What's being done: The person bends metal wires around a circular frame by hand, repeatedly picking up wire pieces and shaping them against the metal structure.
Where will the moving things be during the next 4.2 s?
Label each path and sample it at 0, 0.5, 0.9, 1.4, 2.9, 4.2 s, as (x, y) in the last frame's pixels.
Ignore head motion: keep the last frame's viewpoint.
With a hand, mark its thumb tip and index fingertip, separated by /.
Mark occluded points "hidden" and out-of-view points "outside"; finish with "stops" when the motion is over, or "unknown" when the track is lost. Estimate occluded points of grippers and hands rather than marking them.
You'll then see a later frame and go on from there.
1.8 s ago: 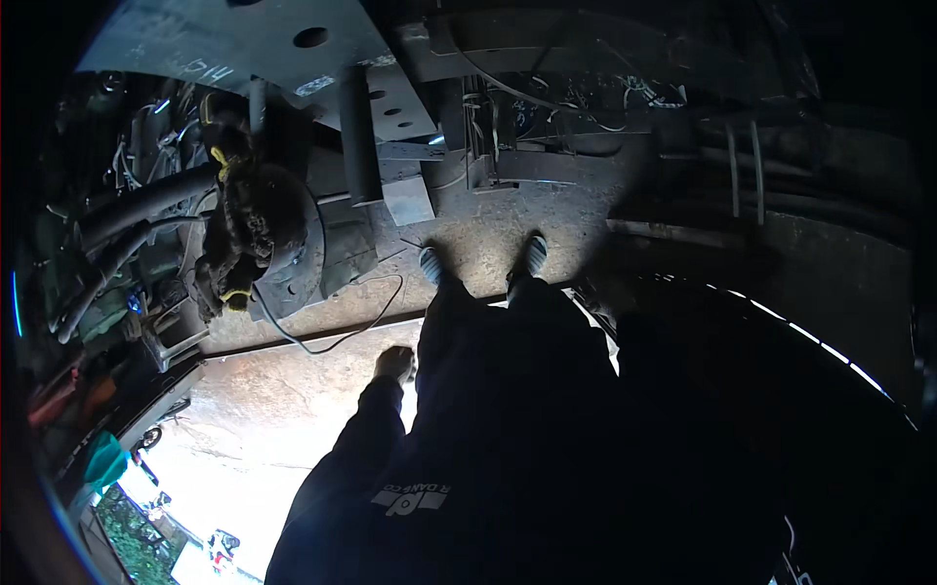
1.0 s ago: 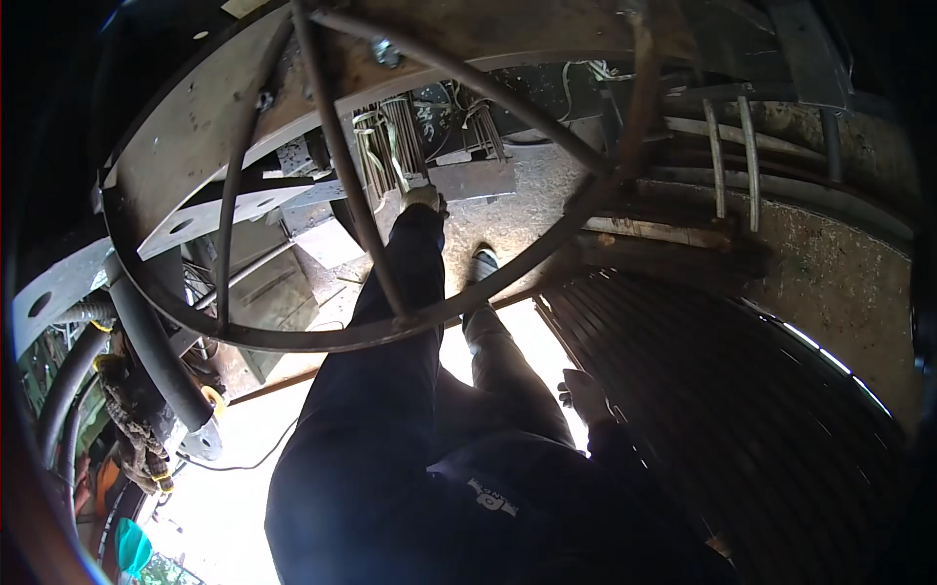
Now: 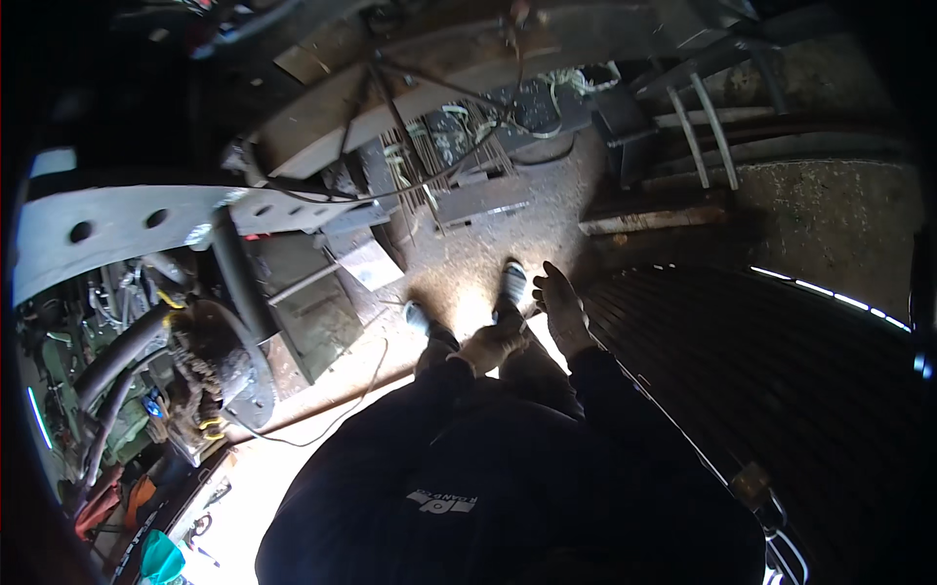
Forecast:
thin rusty metal wire: (530, 316) (583, 149) (566, 117) (573, 112) hidden hidden
left hand: (524, 337)/(525, 342) (430, 269)/(430, 225) (265, 143)/(255, 113) (317, 101)/(318, 76) (271, 161)/(273, 119) (270, 187)/(266, 140)
right hand: (546, 283)/(545, 267) (606, 239)/(594, 195) (586, 176)/(573, 142) (601, 174)/(579, 149) (453, 199)/(453, 197) (480, 172)/(482, 182)

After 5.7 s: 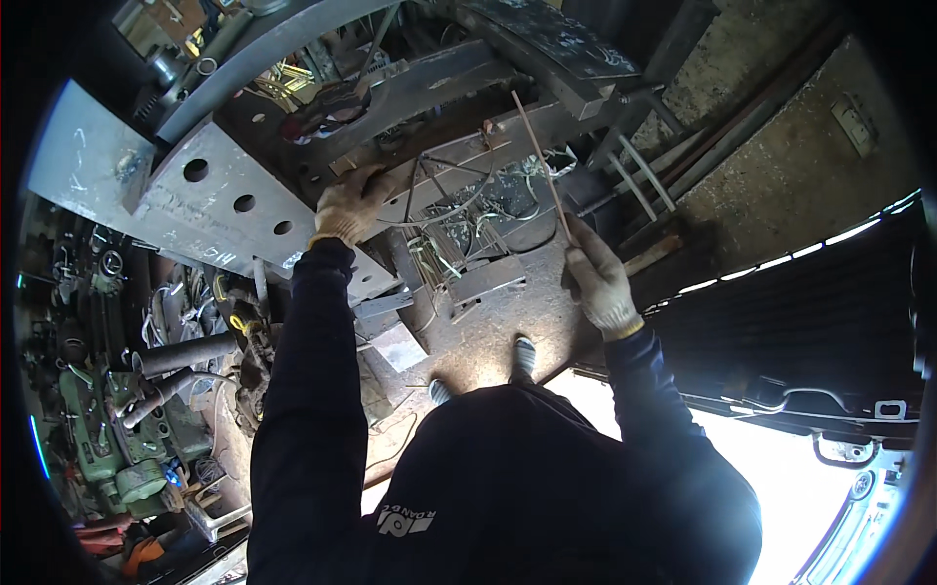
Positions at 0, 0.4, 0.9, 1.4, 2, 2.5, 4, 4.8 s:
thin rusty metal wire: (543, 165) (527, 185) (527, 186) (498, 184) (508, 182) (496, 179) (495, 158) (493, 155)
right hand: (574, 251)/(565, 225) (564, 239)/(561, 220) (558, 242)/(552, 224) (488, 246)/(476, 241) (515, 233)/(504, 228) (487, 228)/(476, 220) (513, 189)/(487, 194) (498, 180)/(475, 193)

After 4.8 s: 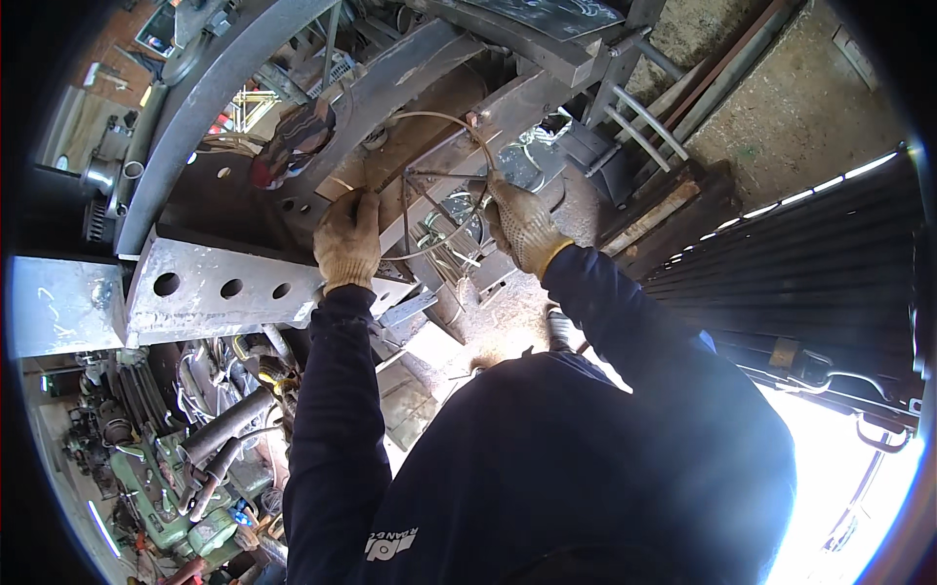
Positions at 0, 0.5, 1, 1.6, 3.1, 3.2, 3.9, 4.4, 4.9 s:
thin rusty metal wire: (485, 148) (480, 140) (465, 127) (470, 132) (516, 172) (516, 171) (523, 189) (519, 184) (502, 182)
left hand: (369, 195)/(362, 196) (373, 195)/(367, 197) (367, 196)/(361, 197) (376, 199)/(368, 200) (525, 266)/(511, 241) (523, 267)/(510, 244) (525, 270)/(511, 263) (523, 273)/(511, 258) (482, 271)/(481, 252)
right hand: (496, 175)/(475, 193) (489, 179)/(459, 193) (489, 164)/(466, 175) (495, 171)/(458, 186) (523, 198)/(514, 218) (523, 199)/(513, 219) (531, 174)/(508, 197) (514, 137)/(469, 170) (515, 143)/(471, 161)

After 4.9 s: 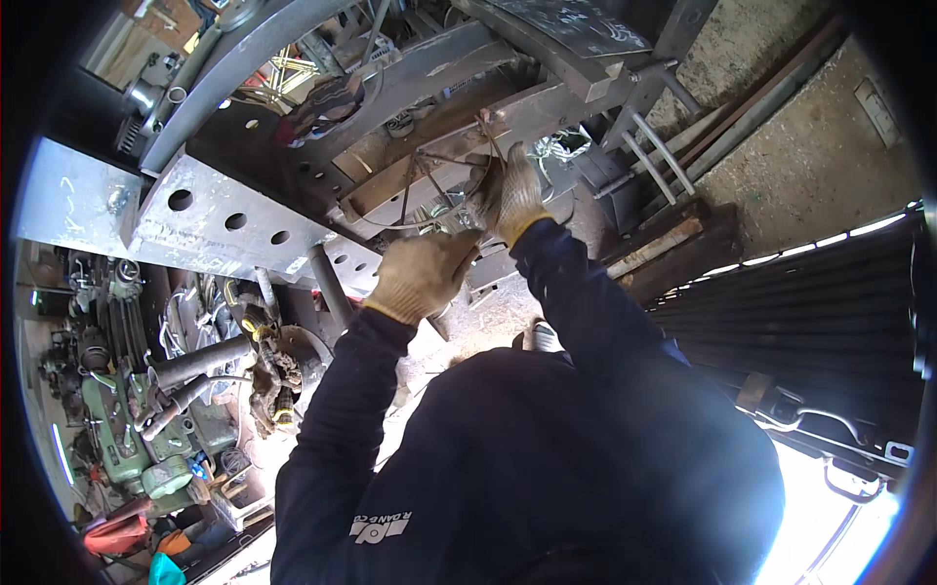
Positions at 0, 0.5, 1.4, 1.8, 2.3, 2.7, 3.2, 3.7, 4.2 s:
thin rusty metal wire: (504, 178) (491, 164) (486, 170) (488, 168) (485, 172) (485, 178) (385, 194) (239, 490) (260, 399)
left hand: (468, 255)/(472, 239) (463, 238)/(470, 206) (455, 213)/(464, 193) (471, 214)/(471, 186) (463, 207)/(472, 183) (457, 202)/(460, 184) (333, 294)/(355, 269) (288, 516)/(283, 502) (309, 423)/(309, 419)
right hand: (525, 146)/(480, 155) (526, 144)/(472, 157) (495, 160)/(474, 162) (497, 159)/(471, 162) (493, 156)/(471, 160) (539, 142)/(516, 144) (484, 157)/(462, 157) (339, 316)/(331, 296) (433, 329)/(438, 315)

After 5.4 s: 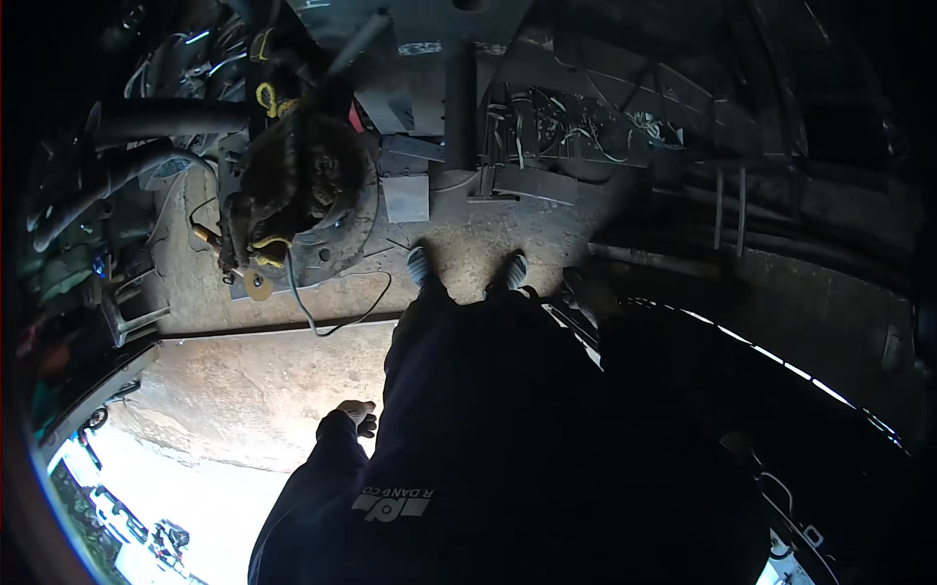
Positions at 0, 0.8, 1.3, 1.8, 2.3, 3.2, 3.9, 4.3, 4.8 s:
thin rusty metal wire: hidden (467, 172) (523, 294) (710, 155) (708, 170) (706, 168) (704, 161) (699, 148) (696, 148)
left hand: (368, 396)/(370, 405) (474, 188)/(463, 187) (492, 305)/(498, 303) (658, 225)/(659, 183) (620, 35)/(586, 16) (617, 43)/(589, 31) (630, 49)/(604, 33) (619, 51)/(591, 35) (616, 45)/(591, 32)
right hand: (565, 274)/(561, 282) (587, 363)/(582, 367) (568, 294)/(561, 289) (690, 240)/(691, 216) (706, 235)/(704, 214) (706, 232)/(692, 212) (698, 208)/(669, 189) (674, 178)/(652, 160) (688, 173)/(660, 156)

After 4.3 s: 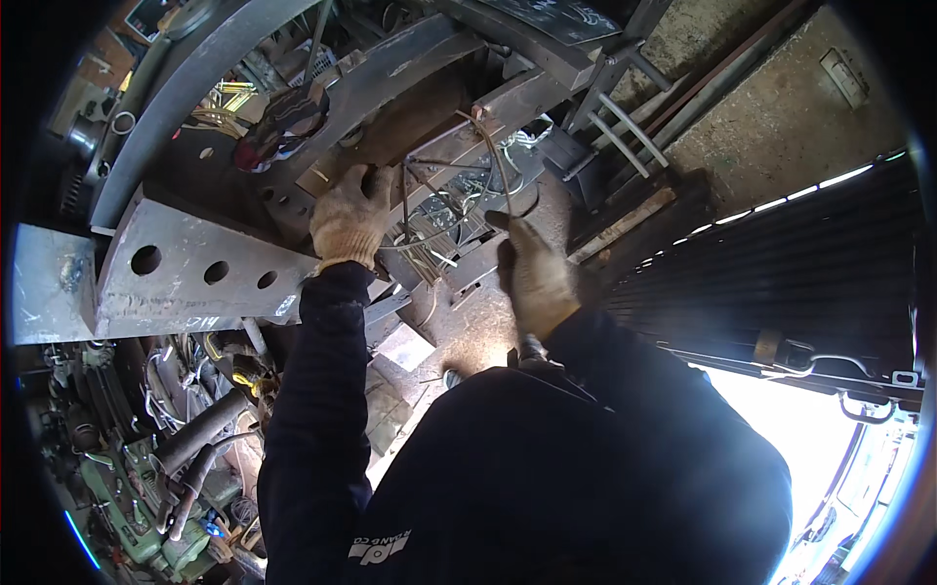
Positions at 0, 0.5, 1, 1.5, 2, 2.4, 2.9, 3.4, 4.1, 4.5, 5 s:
thin rusty metal wire: (502, 170) (502, 172) (496, 163) (491, 152) (493, 153) (493, 157) (483, 137) (484, 139) (483, 137) (468, 126) (503, 165)
left hand: (384, 172)/(364, 176) (377, 172)/(362, 175) (380, 175)/(364, 177) (379, 172)/(364, 176) (379, 173)/(367, 177) (376, 172)/(365, 177) (371, 173)/(363, 178) (378, 176)/(370, 179) (377, 175)/(370, 179) (373, 172)/(364, 178) (490, 248)/(491, 220)
right hand: (503, 220)/(482, 219) (513, 200)/(486, 208) (517, 197)/(486, 205) (496, 176)/(469, 189) (507, 180)/(465, 190) (497, 184)/(462, 196) (492, 162)/(474, 191) (498, 175)/(458, 191) (504, 155)/(462, 167) (485, 167)/(461, 184) (518, 281)/(530, 242)

